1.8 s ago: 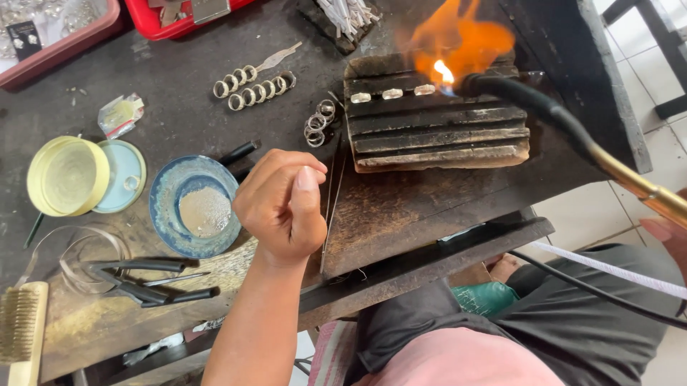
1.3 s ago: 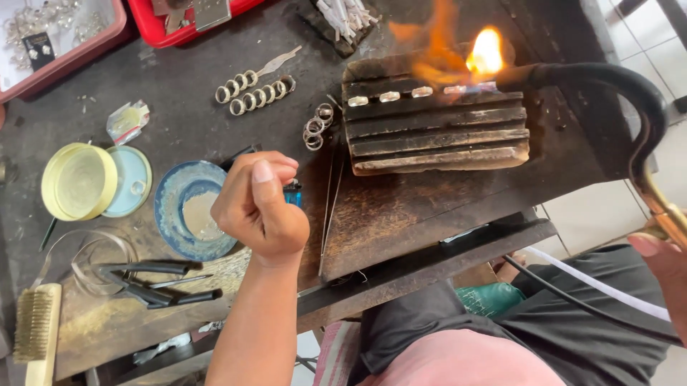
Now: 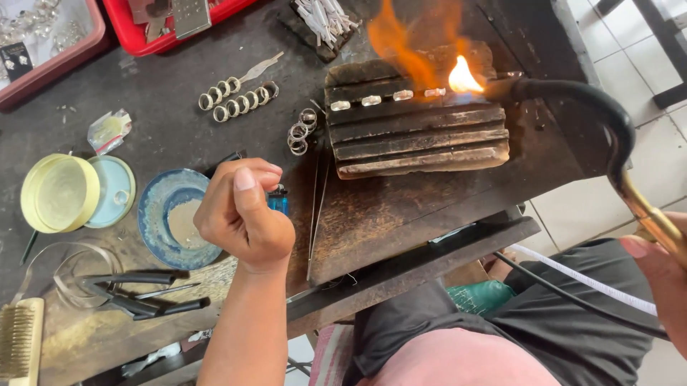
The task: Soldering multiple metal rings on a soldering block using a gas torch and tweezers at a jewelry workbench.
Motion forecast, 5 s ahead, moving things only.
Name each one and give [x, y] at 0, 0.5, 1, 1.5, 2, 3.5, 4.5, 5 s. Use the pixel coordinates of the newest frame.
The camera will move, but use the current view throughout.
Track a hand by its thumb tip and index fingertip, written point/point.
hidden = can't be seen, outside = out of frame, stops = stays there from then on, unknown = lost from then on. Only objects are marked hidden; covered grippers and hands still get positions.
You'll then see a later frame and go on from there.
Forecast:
gas torch with curved black neck and brass handle: [620, 153] [595, 134] [570, 115] [620, 142] [624, 151] [610, 140] [630, 156] [646, 142]

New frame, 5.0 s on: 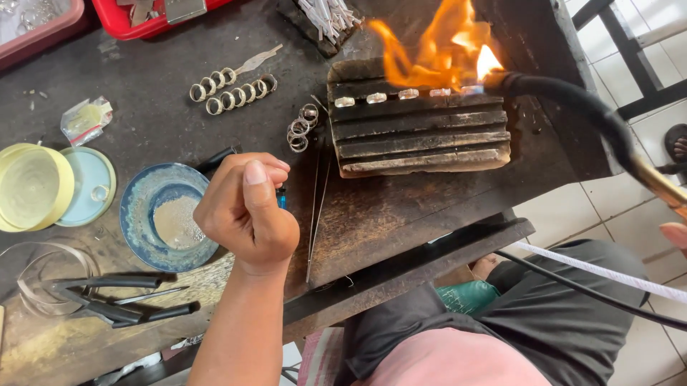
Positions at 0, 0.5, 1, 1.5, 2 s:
gas torch with curved black neck and brass handle: [623, 148] [549, 147] [614, 124] [656, 134] [611, 151]
right hand: [653, 235]/[664, 211] [632, 215]/[651, 184] [640, 211]/[646, 191] [644, 218]/[668, 229] [620, 232]/[640, 214]

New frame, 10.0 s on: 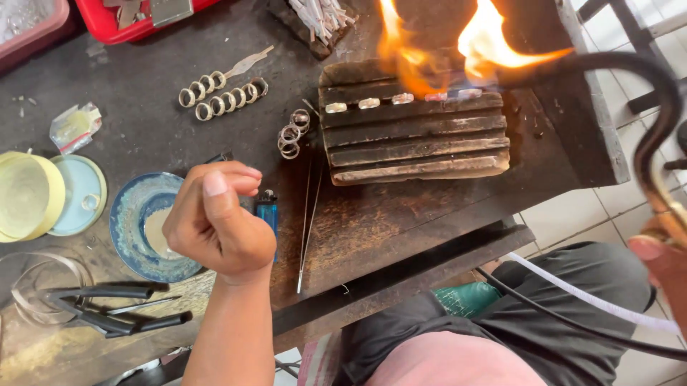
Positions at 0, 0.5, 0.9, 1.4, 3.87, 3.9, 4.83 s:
gas torch with curved black neck and brass handle: [649, 145] [590, 151] [584, 154] [573, 154] hidden hidden [604, 184]
left hand: [213, 180]/[252, 191] [207, 176]/[248, 183] [204, 177]/[245, 184] [212, 172]/[250, 180] [355, 331]/[341, 336] [354, 329]/[339, 336] [357, 325]/[341, 337]
right hand: [638, 241]/[638, 248] [601, 231]/[596, 232] [603, 227]/[599, 222] [598, 228]/[594, 218] unknown

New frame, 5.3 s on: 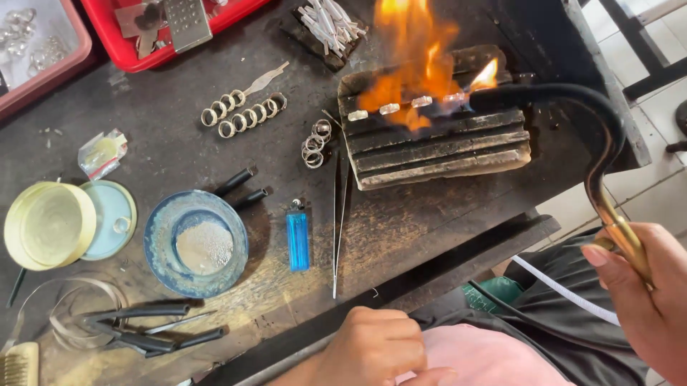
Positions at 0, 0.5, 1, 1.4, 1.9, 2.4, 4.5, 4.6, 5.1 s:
gas torch with curved black neck and brass handle: [598, 164] [588, 161] [593, 160] [591, 165] [547, 166] [592, 160] [557, 148] [527, 148] [617, 121]
left hand: [453, 374]/[405, 372] [476, 377]/[432, 370] [477, 369]/[433, 363] [478, 367]/[432, 363] [470, 369]/[429, 364] [477, 372]/[433, 366] [282, 202]/[287, 199] stops
right hand: [593, 252]/[597, 249] [587, 246]/[590, 248] [587, 244]/[587, 240] [589, 246]/[591, 247] [572, 246]/[582, 226] [596, 244]/[601, 241] [644, 210]/[669, 222] [622, 215]/[638, 193] [643, 210]/[648, 186]

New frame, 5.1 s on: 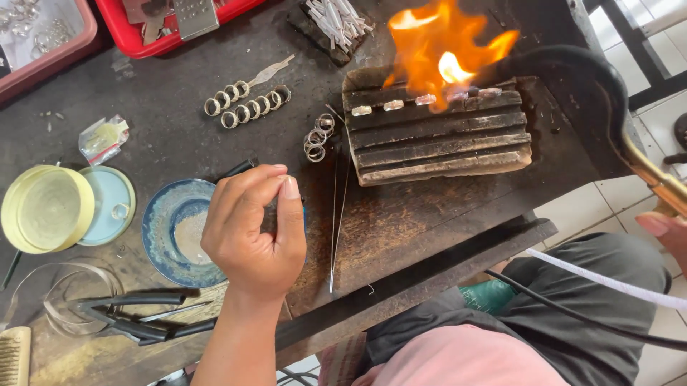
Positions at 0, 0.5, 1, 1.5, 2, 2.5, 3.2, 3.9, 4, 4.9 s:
gas torch with curved black neck and brass handle: [617, 123] [658, 153] [612, 164] [541, 166] [606, 127] [593, 145] [575, 167] [623, 151] [616, 155] hidden
left hand: [283, 180]/[288, 182] [289, 184]/[295, 183] [302, 195]/[305, 197] [296, 196]/[299, 198] [297, 193]/[299, 198] [294, 194]/[298, 198] [290, 196]/[293, 200] [290, 192]/[294, 197] stops
right hand: [640, 212]/[645, 189] [639, 244]/[644, 256] [619, 245]/[630, 247] [617, 236]/[627, 234] [630, 219]/[643, 204] unknown

